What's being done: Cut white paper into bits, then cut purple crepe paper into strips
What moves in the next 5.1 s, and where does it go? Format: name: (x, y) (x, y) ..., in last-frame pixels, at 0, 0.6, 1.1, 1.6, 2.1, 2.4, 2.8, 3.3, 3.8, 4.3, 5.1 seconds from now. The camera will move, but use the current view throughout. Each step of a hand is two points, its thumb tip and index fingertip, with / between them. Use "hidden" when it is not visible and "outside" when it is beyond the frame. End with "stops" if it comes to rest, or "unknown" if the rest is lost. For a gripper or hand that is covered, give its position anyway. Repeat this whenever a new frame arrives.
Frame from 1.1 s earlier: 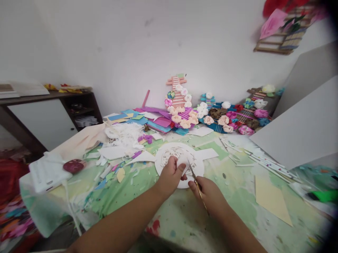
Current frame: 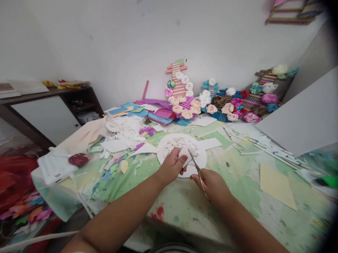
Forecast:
gold-handled scissors: (199, 172) (204, 170) (215, 153) (215, 143) (187, 135) (177, 135) (190, 130) (196, 160) (198, 162) stops
small white paper piece: (185, 155) (180, 147) (193, 160) (169, 144) (161, 136) (160, 138) (171, 142) (174, 145) (178, 148) (181, 147) (182, 147)
left hand: (187, 155)/(186, 157) (180, 146)/(180, 149) (193, 161)/(192, 162) (169, 142)/(171, 143) (161, 140)/(161, 136) (161, 139)/(160, 135) (169, 141)/(171, 139) (176, 149)/(175, 147) (179, 149)/(177, 153) stops
right hand: (193, 175)/(201, 183) (199, 172)/(208, 181) (197, 159)/(200, 159) (206, 151)/(208, 150) (185, 143)/(187, 141) (178, 138)/(181, 138) (183, 132)/(188, 137) (189, 164)/(198, 166) (190, 167)/(201, 171) stops

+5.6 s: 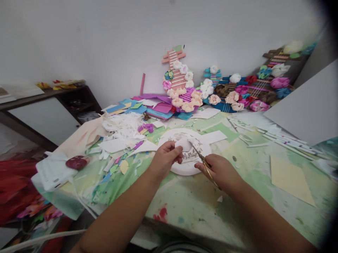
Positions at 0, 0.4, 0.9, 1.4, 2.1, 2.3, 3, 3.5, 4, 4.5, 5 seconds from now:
gold-handled scissors: (204, 162) (205, 160) (204, 162) (201, 159) (210, 136) (200, 132) (190, 124) (172, 136) (190, 146) (197, 166) (197, 169)
small white paper piece: (183, 145) (185, 146) (182, 146) (177, 142) (184, 147) (184, 149) (148, 134) (141, 133) (158, 138) (179, 145) (181, 148)
left hand: (181, 147)/(178, 152) (183, 148)/(180, 153) (182, 148)/(178, 153) (176, 143)/(172, 148) (182, 150)/(178, 154) (182, 151)/(177, 155) (150, 136)/(148, 143) (142, 134)/(140, 141) (163, 138)/(159, 141) (181, 151)/(181, 149) (183, 152)/(181, 154)
right hand: (196, 164)/(207, 171) (197, 165)/(209, 172) (198, 161)/(207, 171) (192, 163)/(204, 171) (194, 142)/(197, 142) (187, 142)/(189, 140) (180, 128)/(183, 133) (171, 141)/(177, 140) (183, 149)/(188, 154) (186, 172)/(198, 173) (191, 170)/(199, 176)

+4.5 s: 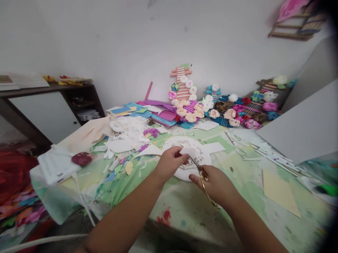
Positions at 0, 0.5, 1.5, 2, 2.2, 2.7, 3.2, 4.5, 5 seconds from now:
gold-handled scissors: (201, 172) (201, 175) (201, 175) (203, 177) (203, 177) (202, 178) (205, 183) (207, 166) (202, 172)
small white paper piece: (188, 151) (189, 154) (191, 155) (192, 159) (192, 158) (189, 154) (191, 157) (202, 147) (193, 152)
left hand: (190, 156)/(189, 155) (191, 157)/(188, 159) (194, 158)/(190, 161) (196, 162)/(192, 164) (196, 162)/(192, 164) (192, 158)/(188, 159) (194, 162)/(192, 166) (222, 196)/(217, 182) (192, 149)/(190, 149)
right hand: (192, 176)/(201, 179) (196, 175)/(201, 182) (194, 175)/(200, 183) (196, 178)/(201, 186) (196, 178)/(203, 187) (195, 181)/(201, 190) (197, 183)/(203, 192) (200, 170)/(199, 175) (197, 173)/(203, 182)

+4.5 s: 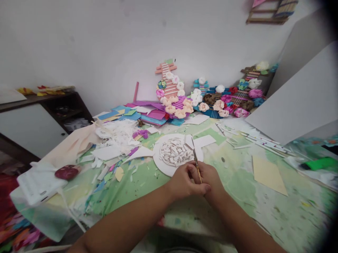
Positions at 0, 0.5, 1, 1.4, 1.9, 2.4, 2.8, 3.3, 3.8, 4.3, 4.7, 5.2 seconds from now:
gold-handled scissors: (196, 160) (192, 167) (207, 156) (203, 155) (181, 138) (192, 140) (189, 167) (188, 167) (190, 163) (191, 164) (190, 166) (188, 164)
small white paper piece: (190, 142) (180, 149) (179, 154) (181, 162) (159, 146) (165, 146) (173, 147) (175, 150) (181, 147) (183, 148) (181, 148) (179, 149)
left hand: (209, 189)/(205, 175) (178, 146)/(177, 146) (179, 151)/(178, 151) (181, 158)/(181, 159) (161, 146)/(161, 147) (167, 145)/(164, 144) (173, 149)/(170, 150) (178, 155)/(173, 154) (203, 191)/(198, 166) (205, 194)/(197, 178) (205, 193)/(200, 179) (186, 156)/(184, 154)
right hand: (189, 166)/(190, 170) (187, 169)/(194, 177) (194, 158)/(193, 158) (192, 160)/(195, 160) (181, 143)/(183, 143) (185, 143)/(192, 147) (181, 169)/(189, 173) (182, 169)/(190, 176) (184, 166)/(188, 172) (184, 167)/(188, 176) (185, 170)/(187, 178) (186, 167)/(191, 173)

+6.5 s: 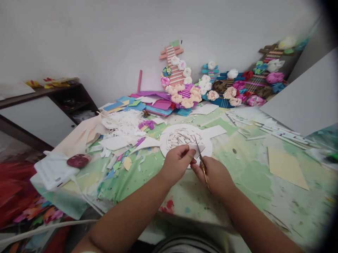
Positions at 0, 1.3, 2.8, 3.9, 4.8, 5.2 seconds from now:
gold-handled scissors: (202, 160) (215, 139) (178, 127) (199, 154) (200, 158) (203, 158)
small white paper piece: (196, 150) (192, 145) (160, 133) (181, 137) stops
left hand: (194, 150)/(193, 158) (191, 147)/(190, 152) (160, 132)/(160, 137) (183, 138)/(179, 140) (179, 139)/(180, 140) (181, 139)/(183, 141)
right hand: (193, 164)/(201, 169) (197, 148)/(204, 147) (183, 131)/(184, 132) (194, 159)/(205, 164) (193, 164)/(204, 171) (196, 162)/(207, 169)

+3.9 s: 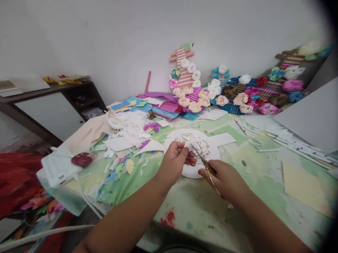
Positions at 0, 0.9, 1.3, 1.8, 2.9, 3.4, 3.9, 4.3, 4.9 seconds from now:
gold-handled scissors: (206, 165) (207, 169) (210, 170) (223, 162) (199, 86) (193, 92) (196, 118) (188, 125) (205, 123)
right hand: (200, 170)/(212, 177) (199, 175)/(211, 184) (203, 173)/(214, 182) (211, 164)/(213, 174) (197, 90)/(198, 89) (193, 93)/(196, 95) (192, 126)/(194, 124) (188, 127)/(189, 128) (198, 126)/(204, 130)

